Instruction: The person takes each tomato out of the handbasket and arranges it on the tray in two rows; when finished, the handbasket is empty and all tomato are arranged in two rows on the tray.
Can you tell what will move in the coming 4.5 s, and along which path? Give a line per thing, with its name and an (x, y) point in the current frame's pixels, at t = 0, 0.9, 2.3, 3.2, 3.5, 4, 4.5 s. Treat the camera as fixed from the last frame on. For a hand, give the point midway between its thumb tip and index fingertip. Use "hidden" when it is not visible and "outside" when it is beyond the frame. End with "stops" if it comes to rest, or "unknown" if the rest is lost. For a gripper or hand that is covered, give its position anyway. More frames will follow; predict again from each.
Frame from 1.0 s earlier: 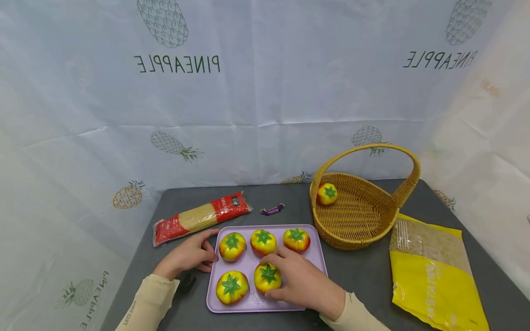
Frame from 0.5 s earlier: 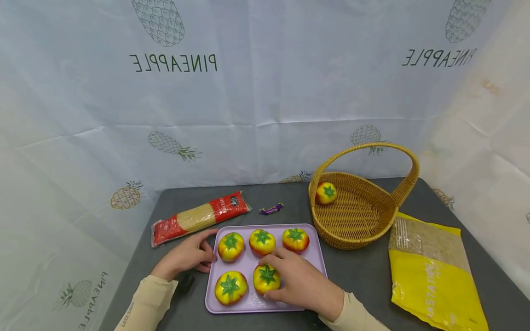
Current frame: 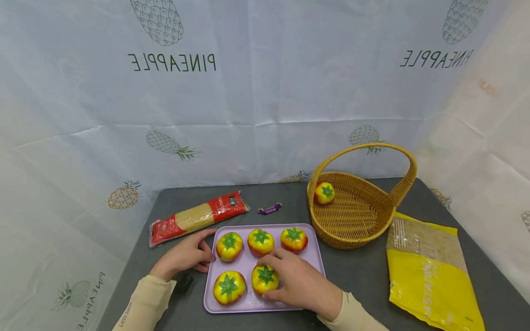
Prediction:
yellow-red tomato with green top: (324, 193) (324, 193) (325, 193) (324, 195) (329, 198) (337, 214) (319, 253)
right hand: (258, 288) (293, 245) (328, 193) (323, 195) (328, 199) (335, 214) (317, 255)

